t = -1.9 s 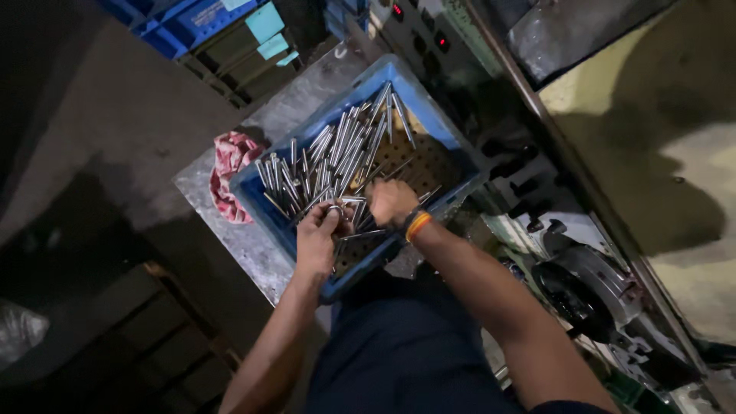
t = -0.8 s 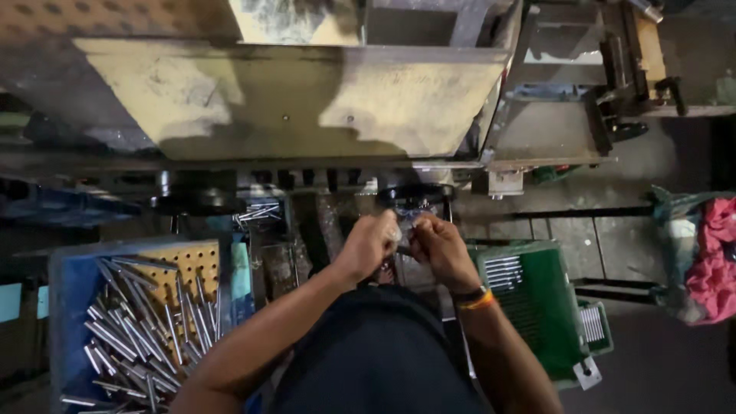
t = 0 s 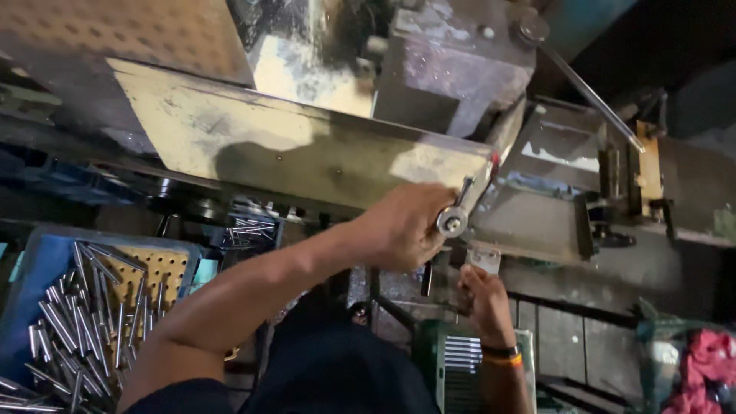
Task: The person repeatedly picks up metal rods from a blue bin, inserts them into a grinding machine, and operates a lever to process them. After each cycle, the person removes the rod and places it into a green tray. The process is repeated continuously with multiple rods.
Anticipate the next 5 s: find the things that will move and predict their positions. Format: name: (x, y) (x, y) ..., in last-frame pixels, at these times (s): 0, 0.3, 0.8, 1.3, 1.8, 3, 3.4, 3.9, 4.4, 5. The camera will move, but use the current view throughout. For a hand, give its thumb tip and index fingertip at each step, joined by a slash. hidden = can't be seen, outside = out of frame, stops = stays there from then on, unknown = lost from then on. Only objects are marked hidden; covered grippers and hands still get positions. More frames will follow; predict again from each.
steel lever with round hub: (592, 98) (592, 98) (592, 98) (582, 82) (580, 79) (578, 76) (583, 75) (583, 75) hidden hidden
flat slotted snap gauge: hidden hidden hidden hidden hidden hidden hidden hidden (562, 398) outside
small steel T-wrench: hidden hidden (526, 202) hidden hidden hidden hidden hidden hidden outside
ring-shaped steel drive dog: (452, 221) (365, 17) outside outside outside outside outside outside hidden hidden
ring-shaped steel drive dog: hidden hidden outside outside outside outside (260, 1) (395, 97) (606, 249) (548, 358)
steel rod: (453, 224) (380, 58) outside outside outside outside outside outside hidden hidden
steel rod: hidden hidden outside outside hidden outside hidden hidden hidden (552, 413)
left hand: (446, 233)/(452, 214) (413, 83)/(408, 68) outside outside/(339, 3) outside outside outside/(290, 10) outside (566, 279)/(558, 271) (540, 364)/(520, 375)
right hand: (469, 264)/(467, 281) (483, 254)/(481, 267) (512, 213)/(517, 213) (609, 141)/(620, 124) (600, 138)/(619, 131) (593, 146)/(650, 114) (532, 252)/(547, 235) (458, 278)/(465, 271) (561, 400)/(556, 387) outside

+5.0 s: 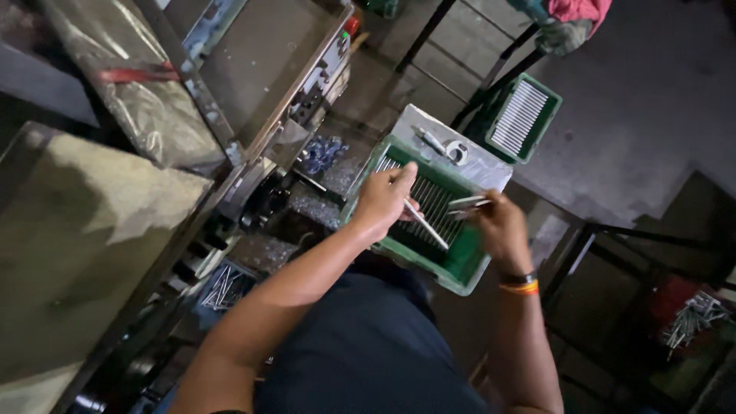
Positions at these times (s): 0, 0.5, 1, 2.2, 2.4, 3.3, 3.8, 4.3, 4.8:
flat slotted snap gauge: (462, 212) (441, 205) (460, 224) (511, 206) stops
small steel T-wrench: (467, 200) (447, 195) (465, 215) hidden hidden hidden hidden hidden (145, 401)
ring-shaped steel drive dog: (394, 178) hidden hidden hidden hidden (394, 156) (303, 170) (213, 298) outside
steel rod: (427, 227) (422, 232) (431, 217) hidden hidden (410, 196) hidden hidden hidden
left hand: (413, 169)/(411, 192) (415, 160)/(409, 193) (420, 152)/(414, 188) (446, 184)/(425, 199) (437, 172)/(413, 187) (378, 123)/(395, 149) (271, 142)/(292, 162) (187, 285)/(213, 295) outside
right hand: (474, 213)/(475, 205) (440, 209)/(438, 197) (457, 223)/(454, 212) (448, 190)/(432, 198) (437, 183)/(429, 205) (416, 173)/(421, 169) (419, 181)/(421, 175) (409, 194)/(408, 180) (160, 403)/(155, 396)

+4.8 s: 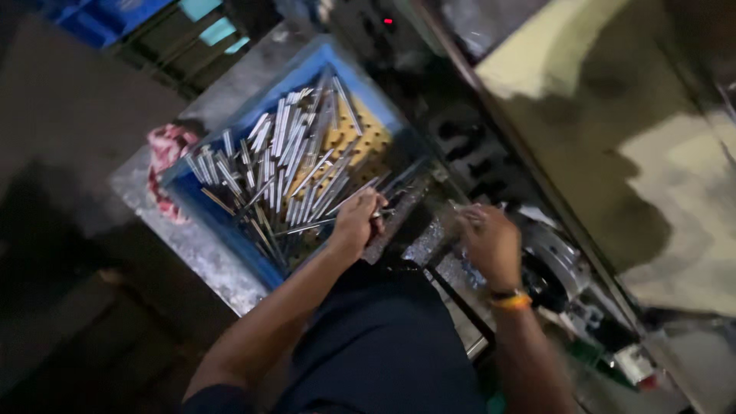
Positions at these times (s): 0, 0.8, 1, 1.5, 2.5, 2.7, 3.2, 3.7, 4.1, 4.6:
small steel T-wrench: (466, 208) (397, 179) (479, 228) hidden hidden hidden hidden hidden hidden hidden
ring-shaped steel drive dog: (377, 210) (324, 196) (420, 229) (613, 329) outside outside outside outside outside outside
steel rod: hidden (343, 191) (453, 233) (605, 335) hidden hidden outside outside outside outside
left hand: (369, 189)/(383, 206) (333, 200)/(340, 192) (401, 212)/(414, 211) (541, 267)/(532, 296) outside outside outside outside/(735, 23) (733, 4)/outside outside
right hand: (463, 222)/(464, 214) (380, 189)/(384, 182) (455, 227)/(458, 225) (539, 329)/(536, 319) outside outside outside outside outside outside

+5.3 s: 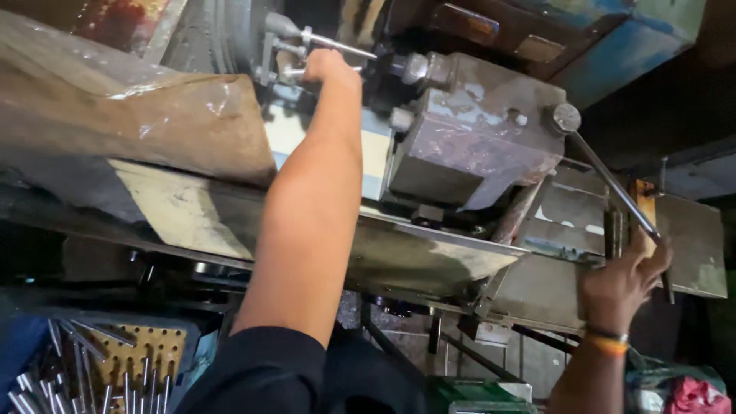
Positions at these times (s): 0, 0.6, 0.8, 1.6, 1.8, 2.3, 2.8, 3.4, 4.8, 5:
steel lever with round hub: (615, 184) (684, 221) stops
ring-shaped steel drive dog: (289, 75) (358, 12) (422, 159) outside outside hidden hidden hidden outside (517, 413)
steel rod: (328, 71) (506, 167) (686, 263) outside outside outside outside outside hidden hidden
left hand: (326, 79)/(318, 66) (385, 8)/(382, 8) (557, 86)/(542, 82) outside outside outside outside outside (502, 351)/(494, 367) (448, 323)/(442, 342)
right hand: (603, 271)/(642, 239) (467, 353)/(469, 338) (473, 362)/(483, 343) outside outside outside outside outside outside outside

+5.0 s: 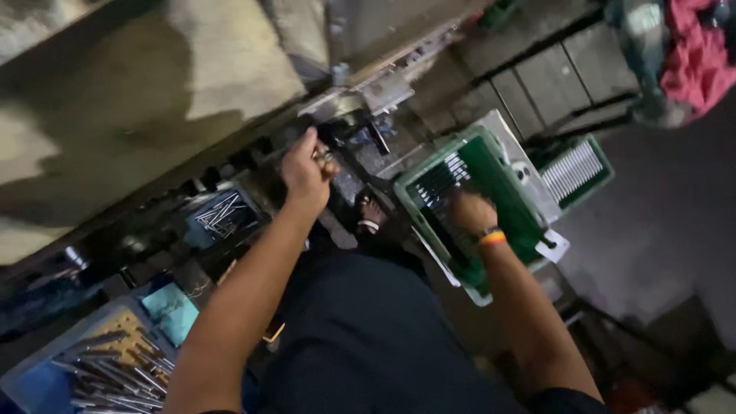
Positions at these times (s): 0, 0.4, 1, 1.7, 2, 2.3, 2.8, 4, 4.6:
small steel T-wrench: hidden hidden hidden hidden outside hidden hidden (278, 198) (330, 145)
ring-shaped steel drive dog: (321, 156) (173, 259) outside outside outside outside outside (171, 256) (250, 171)
steel rod: hidden hidden hidden hidden hidden hidden outside (202, 263) (285, 214)
left hand: (309, 131)/(317, 151) (188, 217)/(202, 234) (70, 387)/(85, 392) outside outside outside outside (242, 187)/(251, 224) (299, 133)/(308, 172)
right hand: (455, 206)/(458, 203) (437, 201)/(448, 193) outside outside outside (114, 390)/(112, 391) (124, 382)/(127, 376) (290, 182)/(291, 197) (348, 132)/(347, 146)

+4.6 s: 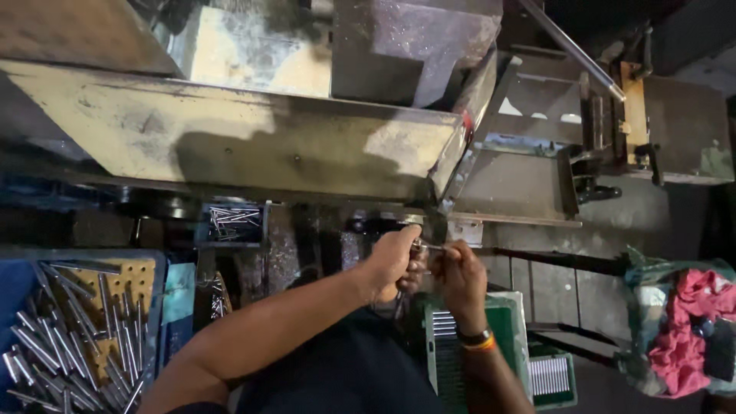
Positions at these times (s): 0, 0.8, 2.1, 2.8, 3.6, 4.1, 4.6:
steel lever with round hub: (572, 48) (572, 48) (545, 30) (563, 30) (563, 30) hidden hidden
ring-shaped steel drive dog: (416, 245) hidden outside outside outside hidden hidden
ring-shaped steel drive dog: hidden hidden outside outside (375, 144) (532, 314) (590, 346)
steel rod: hidden hidden outside outside (396, 141) (531, 315) (590, 349)
steel rod: (407, 282) hidden outside outside outside hidden hidden
left hand: (419, 226)/(411, 256) (353, 28)/(362, 14) outside outside (481, 57)/(483, 80) (552, 333)/(533, 313) (620, 362)/(600, 363)
right hand: (455, 248)/(445, 255) (525, 137)/(509, 168) (568, 80)/(586, 75) (548, 138)/(562, 119) (444, 261)/(453, 239) (541, 337)/(522, 337) (617, 390)/(591, 397)

